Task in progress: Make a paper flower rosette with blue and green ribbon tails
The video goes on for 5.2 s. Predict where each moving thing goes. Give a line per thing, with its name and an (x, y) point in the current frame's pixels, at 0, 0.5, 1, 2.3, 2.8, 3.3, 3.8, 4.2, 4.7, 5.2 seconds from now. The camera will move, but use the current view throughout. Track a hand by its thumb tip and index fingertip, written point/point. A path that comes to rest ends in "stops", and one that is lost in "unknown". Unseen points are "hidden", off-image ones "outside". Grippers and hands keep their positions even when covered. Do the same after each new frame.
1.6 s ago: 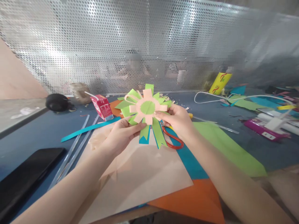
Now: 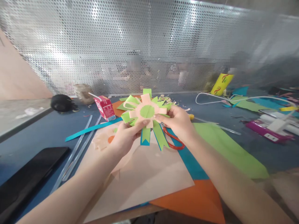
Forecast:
green and peach paper flower rosette with ribbon tails: (147, 113) (147, 114) (146, 113) (148, 115) (148, 114) (147, 116) (147, 116) (146, 116) (154, 109) (160, 103)
left hand: (148, 120)/(148, 116) (149, 120)/(149, 117) (147, 120)/(147, 116) (150, 122)/(146, 123) (146, 120)/(146, 120) (145, 121)/(145, 120) (147, 120)/(146, 117) (146, 120)/(145, 119) (143, 115)/(140, 109) (138, 118)/(133, 107)
right hand: (154, 116)/(156, 111) (153, 115)/(155, 111) (150, 118)/(151, 113) (152, 122)/(154, 116) (151, 119)/(156, 115) (151, 121)/(155, 116) (150, 121)/(155, 116) (149, 122)/(152, 119) (155, 115)/(160, 114) (161, 109)/(163, 107)

